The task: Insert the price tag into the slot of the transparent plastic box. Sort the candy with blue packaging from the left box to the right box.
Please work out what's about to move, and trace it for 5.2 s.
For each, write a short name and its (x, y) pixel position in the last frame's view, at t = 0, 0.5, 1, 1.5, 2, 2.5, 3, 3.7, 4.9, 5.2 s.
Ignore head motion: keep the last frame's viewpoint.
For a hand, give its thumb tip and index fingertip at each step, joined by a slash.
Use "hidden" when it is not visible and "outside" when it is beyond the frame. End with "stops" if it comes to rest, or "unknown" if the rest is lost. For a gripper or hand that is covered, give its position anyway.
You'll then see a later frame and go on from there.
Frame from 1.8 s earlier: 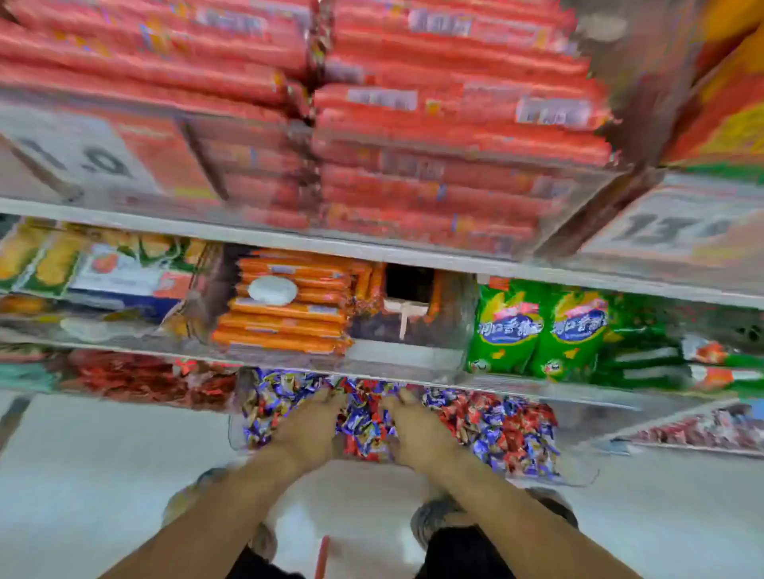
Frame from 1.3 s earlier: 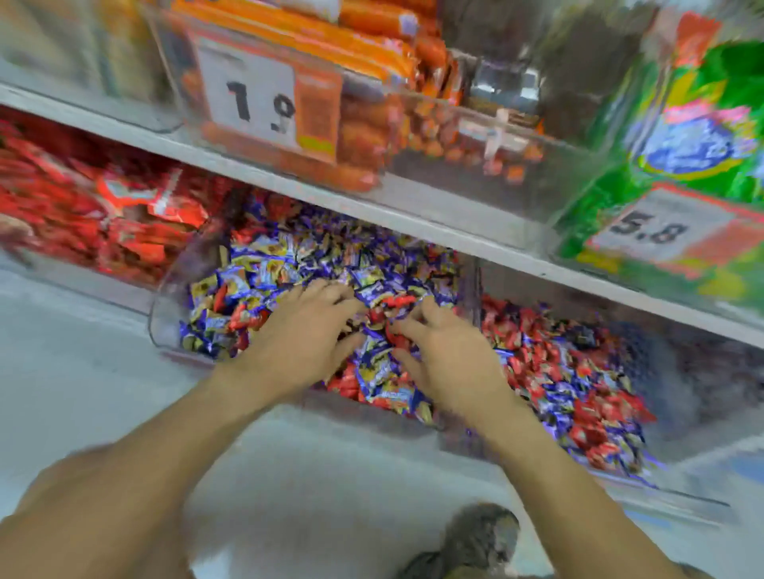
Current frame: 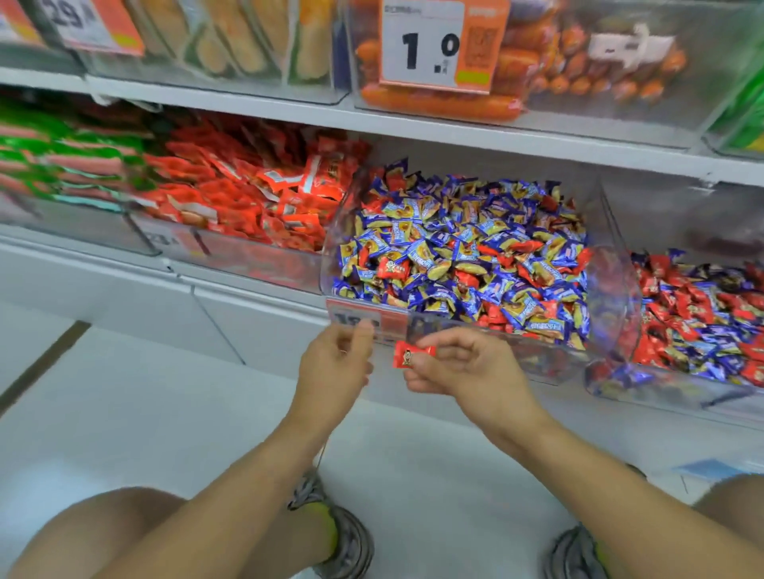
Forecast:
red wrapped candy: (411, 355) (404, 322) (512, 269) hidden hidden hidden hidden hidden hidden hidden
blue wrapped candy: hidden hidden hidden hidden (512, 291) (692, 420) outside outside hidden hidden
orange and white price tag (24.8): hidden hidden hidden hidden hidden hidden (677, 395) (716, 414) (678, 394) (678, 394)
left hand: (376, 319)/(372, 337) (354, 308)/(351, 325) (412, 288)/(411, 266) (428, 287)/(428, 265) (501, 281)/(509, 271) (671, 418)/(664, 425) (743, 403)/(666, 406) (682, 415)/(688, 433) (663, 346)/(676, 333) (696, 341)/(710, 339)
right hand: (416, 361)/(420, 350) (411, 328)/(414, 317) (525, 265)/(519, 255) (460, 301)/(464, 285) (523, 279)/(510, 283) (686, 412)/(684, 405) outside outside (752, 376)/(762, 356) (747, 387)/(742, 365)

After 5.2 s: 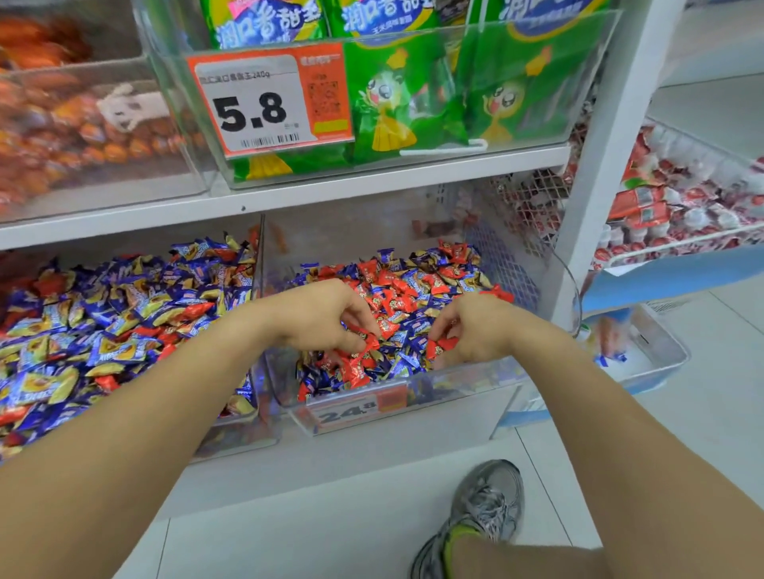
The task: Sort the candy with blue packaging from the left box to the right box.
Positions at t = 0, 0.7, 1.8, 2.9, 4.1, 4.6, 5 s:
handful of red candies: (356, 334) (370, 351) (356, 344) (228, 281) (103, 306) hidden hidden
handful of red candies: (443, 345) (440, 337) (394, 321) (360, 271) hidden hidden hidden
handful of red candies: hidden hidden hidden hidden hidden (390, 299) (394, 283)
left hand: (365, 345)/(380, 337) (381, 380)/(374, 343) (347, 362)/(355, 352) (243, 276)/(249, 277) (366, 281)/(376, 273) (348, 320)/(351, 302) (363, 311)/(375, 282)
right hand: (429, 365)/(431, 342) (423, 359)/(426, 336) (391, 328)/(378, 314) (351, 261)/(358, 272) (396, 320)/(397, 294) (388, 313)/(392, 302) (392, 291)/(383, 272)

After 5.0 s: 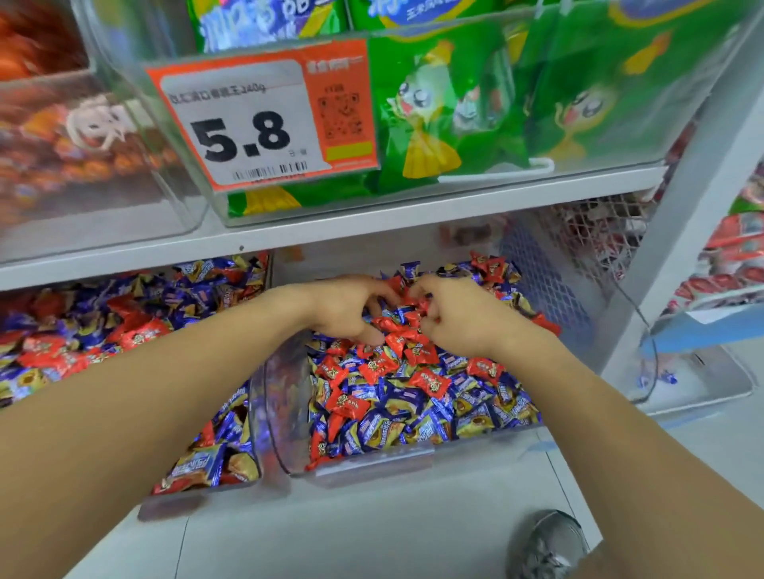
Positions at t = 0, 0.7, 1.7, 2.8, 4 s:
handful of red candies: (377, 320) (342, 343) (341, 332) (349, 339) hidden
handful of red candies: (420, 310) (418, 318) (407, 334) (427, 306) hidden
left hand: (385, 342)/(398, 305) (342, 343)/(366, 327) (343, 355)/(356, 341) (354, 352)/(369, 348) (200, 369)/(225, 357)
right hand: (419, 321)/(408, 297) (415, 332)/(398, 319) (404, 352)/(392, 331) (414, 320)/(406, 314) (364, 327)/(333, 328)

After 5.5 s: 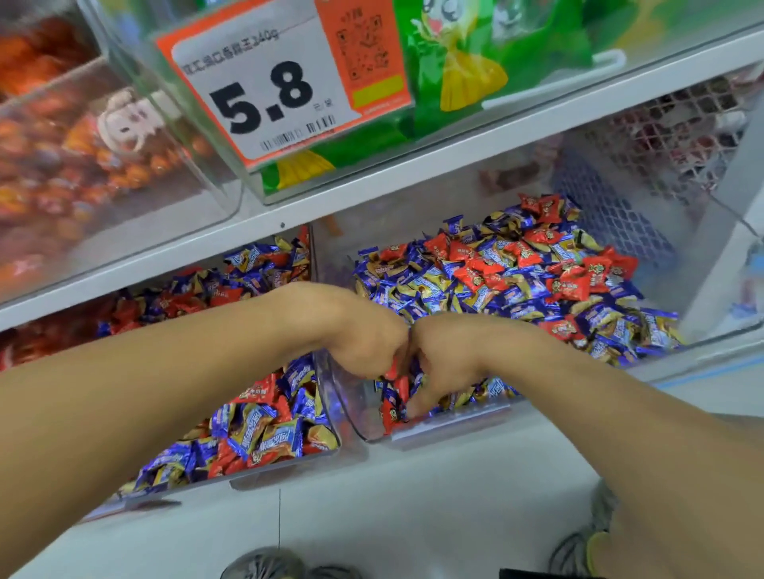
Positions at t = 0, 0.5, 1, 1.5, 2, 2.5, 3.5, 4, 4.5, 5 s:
handful of red candies: (394, 370) (405, 402) (402, 396) (412, 278) (208, 333) hidden hidden hidden hidden hidden
handful of red candies: hidden (439, 327) (454, 325) (456, 296) (313, 292) hidden hidden hidden hidden hidden
handful of red candies: hidden hidden hidden hidden hidden hidden hidden hidden (435, 265) (450, 260)
handful of red candies: hidden hidden hidden hidden hidden hidden hidden hidden (481, 245) (548, 222)
left hand: (381, 359)/(378, 376) (405, 407)/(406, 388) (395, 389)/(388, 374) (423, 299)/(408, 295) (201, 322)/(222, 313) (299, 302)/(310, 299) (390, 246)/(404, 236) (461, 238)/(441, 245) (440, 273)/(422, 262) (480, 237)/(491, 240)
right hand: (402, 414)/(420, 394) (430, 346)/(427, 342) (447, 339)/(455, 338) (426, 239)/(420, 290) (310, 269)/(298, 271) (474, 242)/(467, 242) (484, 255)/(475, 257) (481, 239)/(477, 245) (466, 259)/(474, 251) (531, 232)/(530, 229)

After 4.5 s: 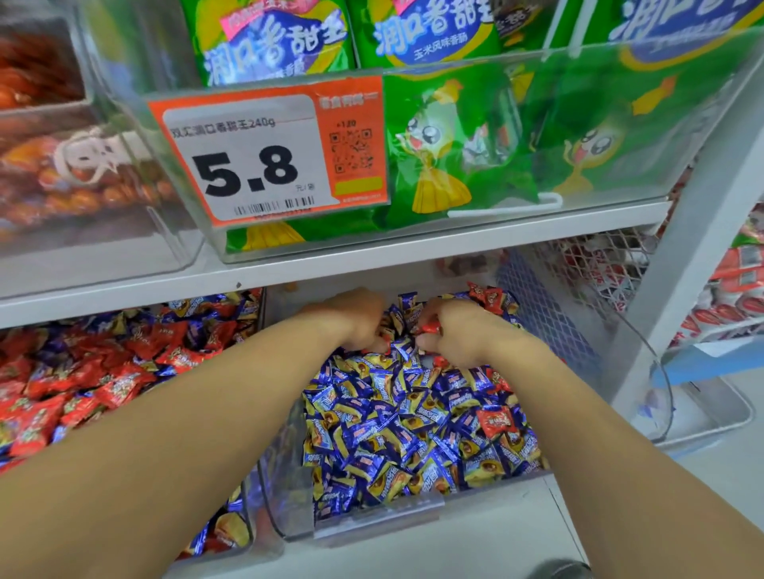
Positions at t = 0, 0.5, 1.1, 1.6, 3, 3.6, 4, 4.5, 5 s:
handful of red candies: (384, 337) (400, 334) (419, 331) (455, 335) (414, 331) (38, 360) hidden hidden hidden
handful of red candies: (430, 325) (491, 314) (518, 333) (528, 353) (495, 351) (125, 352) (90, 399) hidden hidden
handful of red candies: hidden hidden hidden hidden hidden hidden hidden (527, 368) (516, 342)
left hand: (388, 345)/(373, 332) (430, 318)/(440, 321) (441, 352)/(427, 334) (461, 347)/(477, 342) (446, 341)/(438, 333) (45, 347)/(54, 349) (13, 392)/(29, 357) (448, 406)/(419, 388) (483, 335)/(492, 304)
right hand: (415, 336)/(423, 329) (476, 321)/(475, 318) (506, 346)/(492, 342) (505, 374)/(525, 355) (474, 369)/(476, 354) (118, 369)/(154, 362) (79, 391)/(125, 328) (516, 372)/(519, 336) (522, 345)/(504, 335)

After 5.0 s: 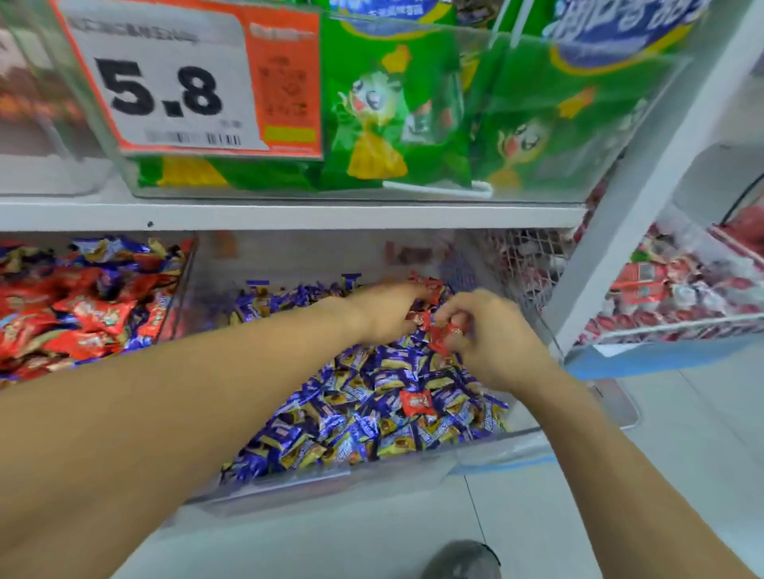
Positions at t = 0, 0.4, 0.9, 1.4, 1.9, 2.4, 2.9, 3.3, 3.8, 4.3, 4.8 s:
handful of red candies: (424, 298) (424, 287) (435, 284) (415, 270) (338, 370) (318, 355) outside outside hidden hidden hidden
handful of red candies: (446, 331) (438, 339) (432, 315) (446, 310) (421, 388) (411, 345) (115, 288) (39, 307) hidden hidden hidden
left hand: (418, 322)/(431, 294) (417, 279)/(420, 268) (443, 291)/(432, 277) (424, 285)/(420, 279) (346, 398)/(315, 408) (332, 377)/(310, 391) (20, 302)/(37, 307) outside (231, 469)/(218, 481) (243, 489)/(229, 476) (195, 452)/(221, 413)
right hand: (452, 335)/(436, 323) (449, 327)/(439, 300) (439, 338)/(433, 304) (449, 322)/(443, 300) (409, 390)/(402, 386) (401, 323)/(403, 341) (74, 271)/(92, 289) (56, 284)/(65, 259) (311, 447)/(286, 398) (373, 429)/(358, 351) (275, 386)/(282, 343)

